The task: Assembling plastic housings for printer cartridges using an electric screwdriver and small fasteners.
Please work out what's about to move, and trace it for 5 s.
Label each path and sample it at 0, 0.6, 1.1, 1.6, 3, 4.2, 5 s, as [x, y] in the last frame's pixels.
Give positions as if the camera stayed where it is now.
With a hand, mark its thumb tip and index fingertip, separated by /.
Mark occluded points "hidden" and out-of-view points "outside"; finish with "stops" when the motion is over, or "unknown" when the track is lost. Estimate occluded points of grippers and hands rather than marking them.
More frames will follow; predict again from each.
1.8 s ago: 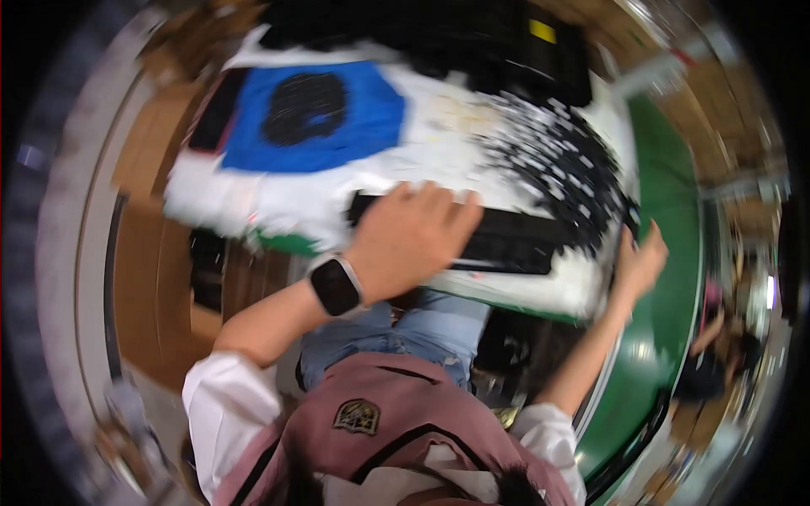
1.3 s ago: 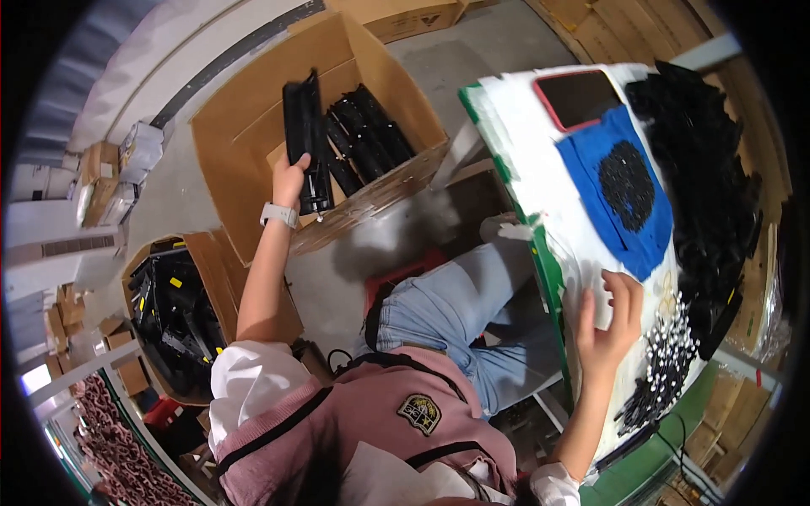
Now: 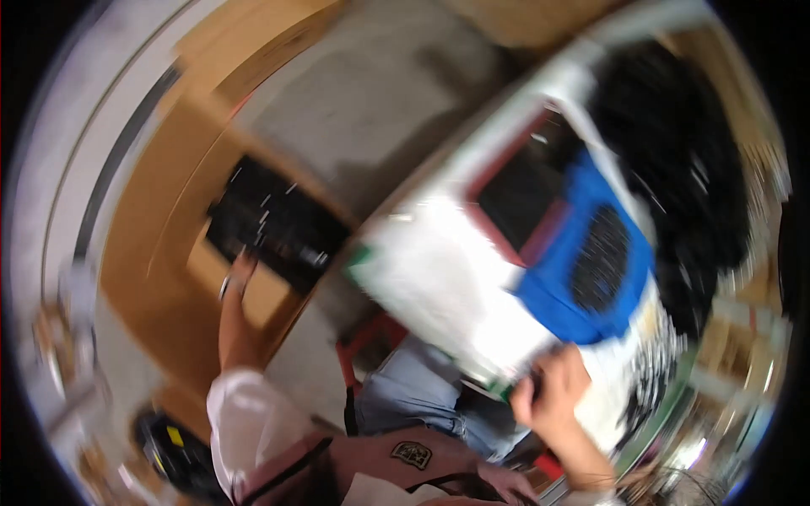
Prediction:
black plastic housing shell: hidden [724, 353] [701, 270] [646, 398] [638, 397] stops
black plastic housing shell: hidden hidden hidden [610, 388] [573, 400] stops
black electric screwdriver: hidden [647, 426] [647, 426] [647, 426] [644, 408] [655, 502] outside
left hand: [256, 254]/[253, 251] [226, 227]/[227, 216] [433, 341]/[436, 327] [604, 410]/[624, 408] [589, 231]/[582, 224] [602, 460]/[609, 456] [636, 411]/[644, 404]
right hand: [522, 377]/[537, 365] [593, 366]/[612, 361] [692, 274]/[691, 269] [629, 397]/[640, 364] [629, 410]/[637, 413] outside/[660, 505] outside

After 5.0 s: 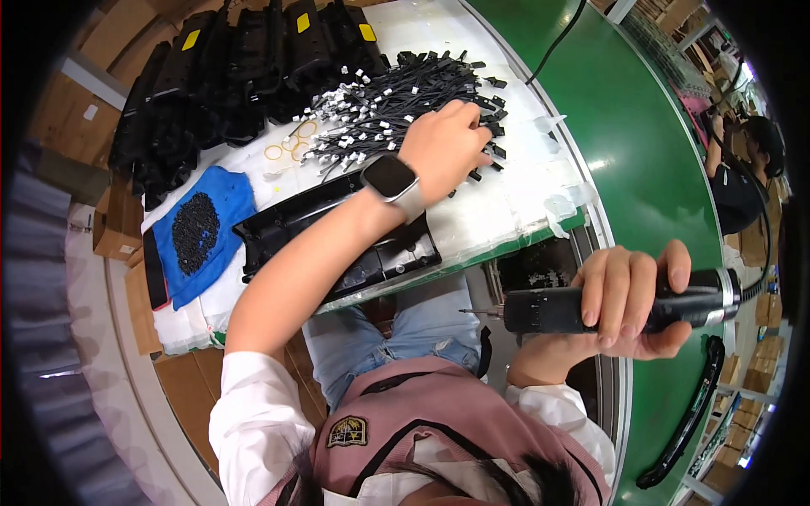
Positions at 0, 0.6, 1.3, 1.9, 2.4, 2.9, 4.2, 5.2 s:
black electric screwdriver: [614, 305] [610, 286] [532, 273] [349, 231] [335, 219] [309, 236] [341, 226] [367, 211]
black cable with white connector: hidden [317, 125] [321, 221] hidden hidden hidden [269, 259] [269, 259]
left hand: [483, 158]/[481, 139] [326, 28]/[326, 20] [317, 220]/[316, 210] [338, 227]/[331, 224] [340, 228]/[333, 226] [339, 222]/[330, 224] [245, 246]/[246, 238] [296, 278]/[292, 271]
right hand: [687, 338]/[681, 276] [670, 313]/[664, 253] [611, 348]/[599, 228] [351, 314]/[311, 208] [328, 289]/[303, 195] [285, 295]/[288, 223] [361, 313]/[323, 158] [405, 173]/[345, 111]

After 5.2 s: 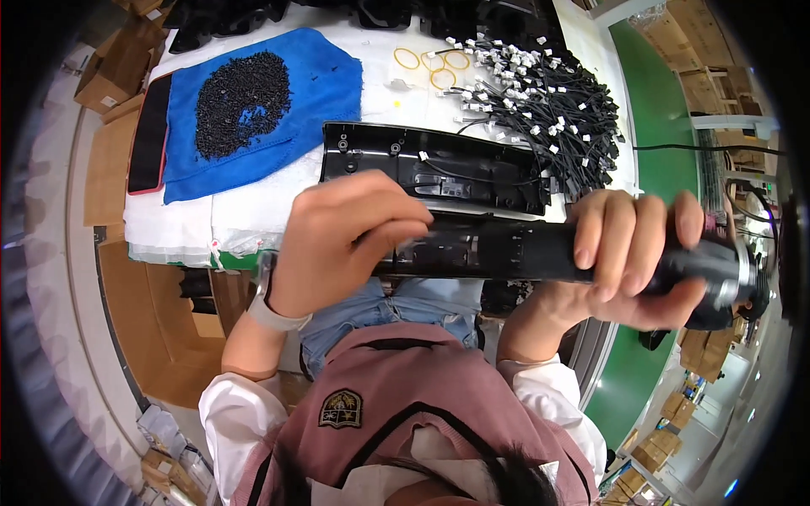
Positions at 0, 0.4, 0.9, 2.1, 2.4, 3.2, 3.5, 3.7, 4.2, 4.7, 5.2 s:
black electric screwdriver: [614, 257] [589, 269] [572, 258] [629, 325] [624, 327] [634, 360] [634, 358] [630, 356] [608, 353] [562, 354] [556, 362]
black cable with white connector: hidden hidden hidden hidden hidden hidden [583, 162] [521, 168] [343, 205] [349, 212] [353, 210]
left hand: [421, 244]/[420, 233] [401, 198]/[400, 187] [407, 201]/[401, 197] [446, 281]/[460, 266] [460, 291]/[475, 279] [538, 179]/[546, 178] [573, 156]/[585, 152] [573, 47]/[594, 27] [422, 269]/[442, 257] [406, 289]/[407, 286] [413, 288]/[411, 288]
right hand: [701, 296]/[696, 213] [573, 342]/[603, 240] [507, 306]/[544, 221] [689, 398]/[706, 345] [684, 391]/[696, 342] [676, 403]/[686, 369] [667, 395]/[674, 365] [666, 396]/[674, 360] [640, 420]/[659, 372] [558, 433]/[586, 377] [528, 424]/[550, 366]

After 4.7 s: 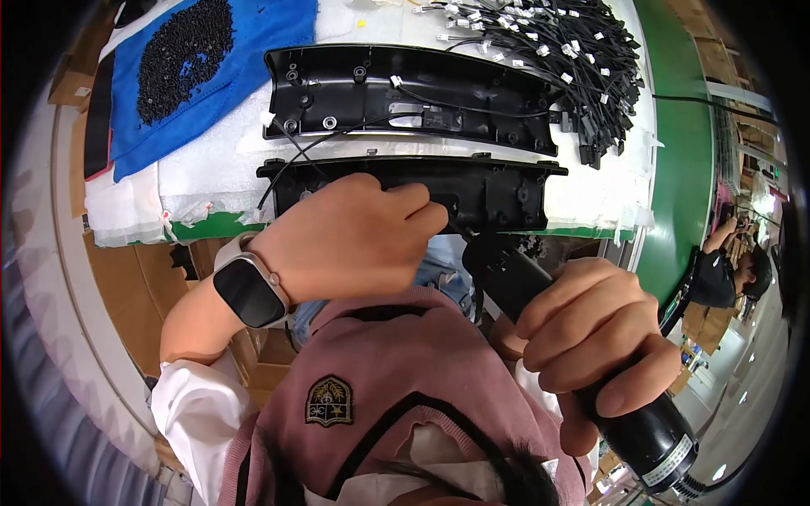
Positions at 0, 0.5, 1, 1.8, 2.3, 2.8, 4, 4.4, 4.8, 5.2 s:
black electric screwdriver: [582, 357] [579, 374] [601, 367] [638, 363] [639, 332] [622, 326] [557, 376] [554, 380] [540, 386] [619, 339]
black cable with white connector: [308, 158] [308, 155] [306, 174] stops
left hand: [383, 248]/[383, 244] [390, 247]/[386, 247] [404, 229]/[398, 231] [176, 39]/[168, 46] [248, 87]/[249, 74] [412, 281]/[427, 263] [394, 235]/[397, 216] [394, 235]/[399, 216] [391, 231]/[395, 222] [398, 234]/[405, 217]
right hand: [564, 458]/[613, 400] [527, 454]/[567, 387] [552, 458]/[602, 371] [609, 437]/[660, 359] [665, 437]/[708, 359] [684, 420]/[711, 358] [514, 469]/[551, 417] [505, 479]/[544, 425] [478, 462]/[506, 406] [635, 447]/[689, 351]

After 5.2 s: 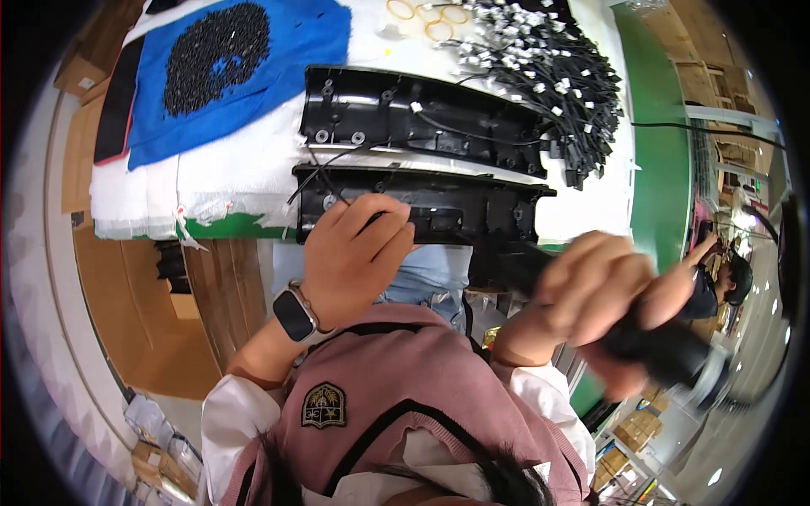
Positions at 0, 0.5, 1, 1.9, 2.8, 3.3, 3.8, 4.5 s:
black plastic housing shell: [424, 119] [424, 119] [424, 119] [457, 146] [192, 321] [228, 267] [213, 269] hidden
black plastic housing shell: [421, 206] [418, 209] [430, 224] [443, 183] [197, 330] [229, 276] [212, 278] hidden
black electric screwdriver: [601, 316] [614, 146] [626, 163] stops
left hand: [399, 246]/[407, 230] [393, 242]/[398, 228] [400, 264]/[408, 252] [392, 166]/[405, 129] [197, 320]/[201, 321] [255, 273]/[256, 273] [234, 286]/[239, 285] [80, 123]/[90, 106]
right hand: [631, 399]/[660, 308] [597, 130]/[613, 111] [590, 108]/[592, 108] [565, 112]/[566, 107] [178, 207]/[165, 194] [184, 225]/[189, 194] [180, 232]/[160, 218] outside

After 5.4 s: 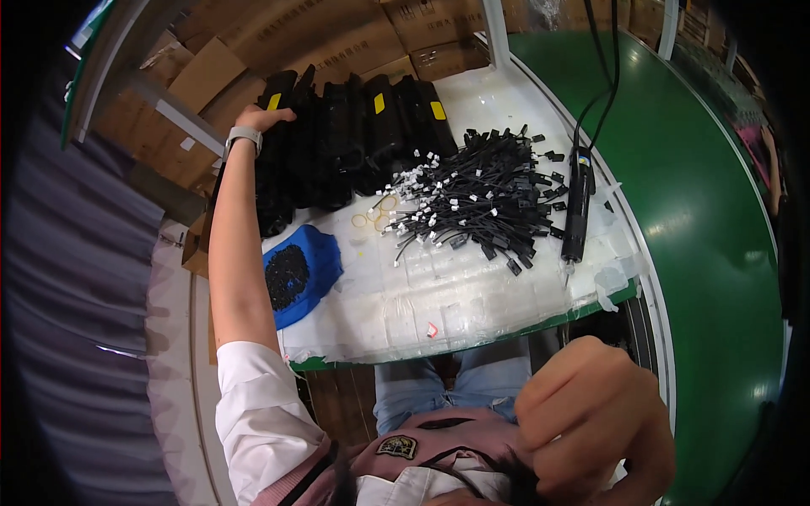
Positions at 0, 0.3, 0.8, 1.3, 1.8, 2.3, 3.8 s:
black housing with yellow sticker: [275, 101] [284, 103] [283, 83] [252, 213] stops
stacked black plastic housings: [382, 116] [382, 116] [382, 116] [382, 116] [377, 100] [372, 87] [397, 273]
left hand: [292, 118]/[263, 116] [294, 121]/[261, 92] [295, 119]/[273, 97] [196, 175]/[177, 188] [256, 236]/[229, 233] [264, 263]/[259, 260] [258, 263]/[256, 260]
right hand: [518, 498]/outside outside [481, 350]/[469, 353] [465, 299]/[463, 290] [290, 117]/[317, 88] [325, 91]/[334, 89] [406, 254]/[386, 243]

